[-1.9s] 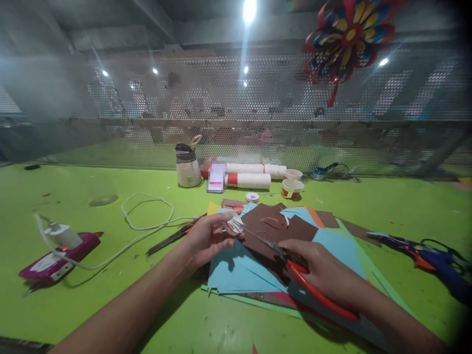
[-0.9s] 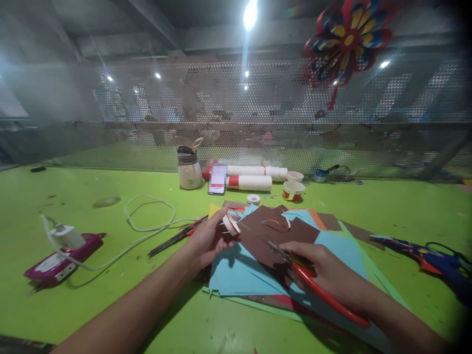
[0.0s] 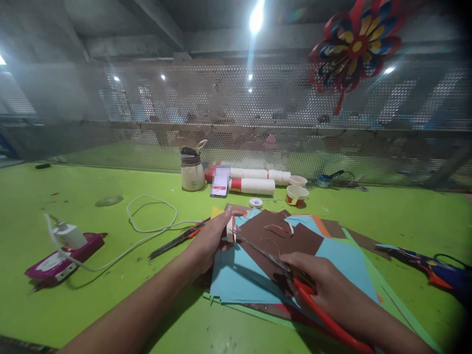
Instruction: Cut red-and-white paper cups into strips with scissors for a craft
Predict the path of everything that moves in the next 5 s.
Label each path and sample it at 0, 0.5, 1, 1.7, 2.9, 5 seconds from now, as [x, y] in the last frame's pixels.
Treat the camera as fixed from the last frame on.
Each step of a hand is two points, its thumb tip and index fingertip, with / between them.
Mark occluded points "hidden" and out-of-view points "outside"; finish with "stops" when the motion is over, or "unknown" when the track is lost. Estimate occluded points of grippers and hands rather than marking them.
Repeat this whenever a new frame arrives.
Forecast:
red and yellow scissors: [294, 279] [295, 277] [302, 249] [335, 232] [299, 226] [299, 226]
white round cup bottom: [232, 229] [231, 224] [243, 237] [262, 277] hidden hidden
left hand: [235, 209]/[245, 215] [236, 214]/[239, 207] [254, 243]/[252, 223] [264, 287]/[266, 268] unknown
right hand: [285, 289]/[280, 282] [292, 281]/[283, 281] [303, 250]/[297, 240] [334, 234]/[334, 227] [350, 288]/[354, 271] [304, 243]/[300, 254]

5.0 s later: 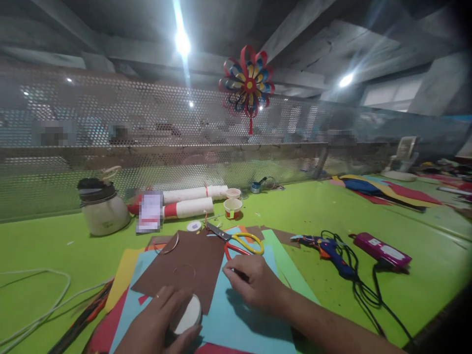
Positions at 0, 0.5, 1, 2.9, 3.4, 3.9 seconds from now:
red and yellow scissors: [233, 241] [233, 241] [233, 241] [233, 241] [230, 243] [257, 245]
white round cup bottom: hidden [186, 317] [178, 317] hidden [130, 337] [130, 337]
brown paper sheet: [186, 267] [186, 267] [186, 267] [192, 262] [195, 252] [207, 287]
right hand: [227, 273]/[227, 284] [222, 277]/[223, 290] [220, 294]/[219, 298] [270, 348]/[261, 326] [239, 255]/[237, 242] [264, 255]/[259, 242]

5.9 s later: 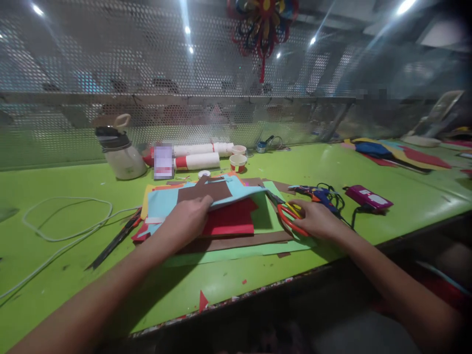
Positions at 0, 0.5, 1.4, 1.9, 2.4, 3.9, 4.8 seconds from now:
red and yellow scissors: [284, 210] [287, 204] [237, 186] [231, 201] [224, 212] stops
red paper cup holding scraps: [239, 150] [239, 150] [239, 150] [239, 150] [238, 148] [201, 207] [200, 215]
brown paper sheet: [205, 193] [206, 205] [185, 180] stops
light blue paper sheets: [221, 195] [236, 225] [214, 232] stops
left hand: [201, 212]/[211, 207] [217, 236]/[219, 233] [152, 199]/[155, 206] [168, 205]/[172, 208] [169, 207]/[175, 208] [199, 218]/[203, 192] [198, 228]/[199, 195]
right hand: [296, 220]/[288, 204] [302, 214]/[295, 196] [248, 203]/[240, 185] [240, 211]/[238, 202] [232, 143]/[233, 140] [205, 198]/[198, 198] [209, 190]/[208, 197]

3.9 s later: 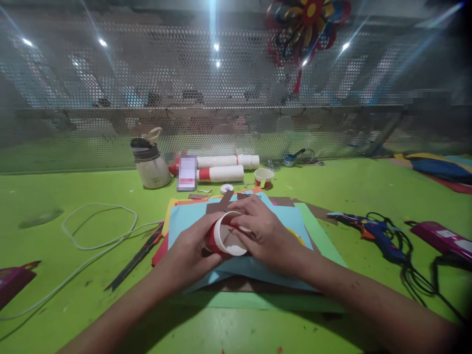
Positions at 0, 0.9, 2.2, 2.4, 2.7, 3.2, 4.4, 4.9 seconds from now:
red paper cup holding scraps: [227, 235] [226, 246] [225, 244] [223, 245] [223, 245] [220, 241] [225, 246] [260, 202]
red cup piece with gold emblem: hidden hidden [233, 223] [227, 224] [224, 224] [194, 210] [192, 219] [192, 216]
left hand: [225, 251]/[232, 220] [224, 264]/[227, 223] [219, 244]/[231, 237] [218, 241]/[228, 239] [216, 239]/[220, 242] [189, 208]/[191, 211] [182, 218]/[181, 218] [186, 216]/[184, 220]
right hand: [234, 228]/[226, 227] [241, 222]/[238, 229] [240, 210]/[237, 216] [238, 207]/[232, 207] [238, 209]/[229, 205] [226, 224]/[222, 222] [232, 231]/[228, 238] unknown

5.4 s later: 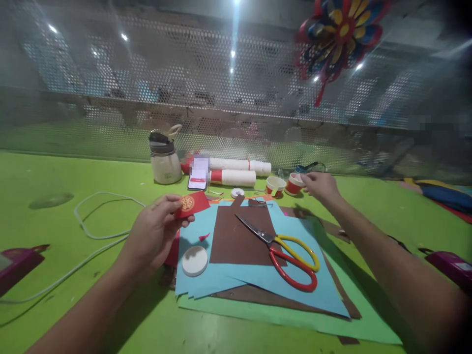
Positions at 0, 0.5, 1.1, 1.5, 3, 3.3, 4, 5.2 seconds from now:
red and yellow scissors: [279, 250] [277, 253] [281, 252] [329, 247] hidden hidden hidden [388, 309]
red cup piece with gold emblem: [192, 205] [194, 204] [210, 240] hidden hidden hidden hidden [240, 244]
brown paper sheet: [242, 236] [242, 236] [242, 236] [242, 236] [252, 228] [251, 224] [246, 213] [256, 242]
light blue paper sheets: [247, 276] [247, 276] [247, 276] [247, 276] [271, 261] [266, 248] [253, 214] [299, 265]
left hand: [186, 203]/[182, 201] [191, 203]/[194, 191] [218, 236]/[219, 235] unknown
right hand: [298, 178]/[300, 180] [299, 304]/[266, 271] [293, 262]/[278, 236] [325, 253]/[313, 234] unknown

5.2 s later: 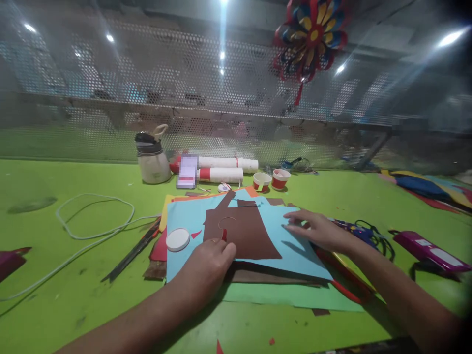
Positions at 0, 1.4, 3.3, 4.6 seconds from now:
red cup piece with gold emblem: [224, 235] [144, 262] hidden hidden
brown paper sheet: [240, 232] [239, 236] [254, 208] [237, 235]
left hand: [225, 257]/[229, 266] [145, 269]/[142, 270] [142, 286]/[158, 274] unknown
right hand: [288, 227]/[284, 220] [271, 238]/[268, 246] [279, 224]/[267, 219] [265, 254]/[251, 251]

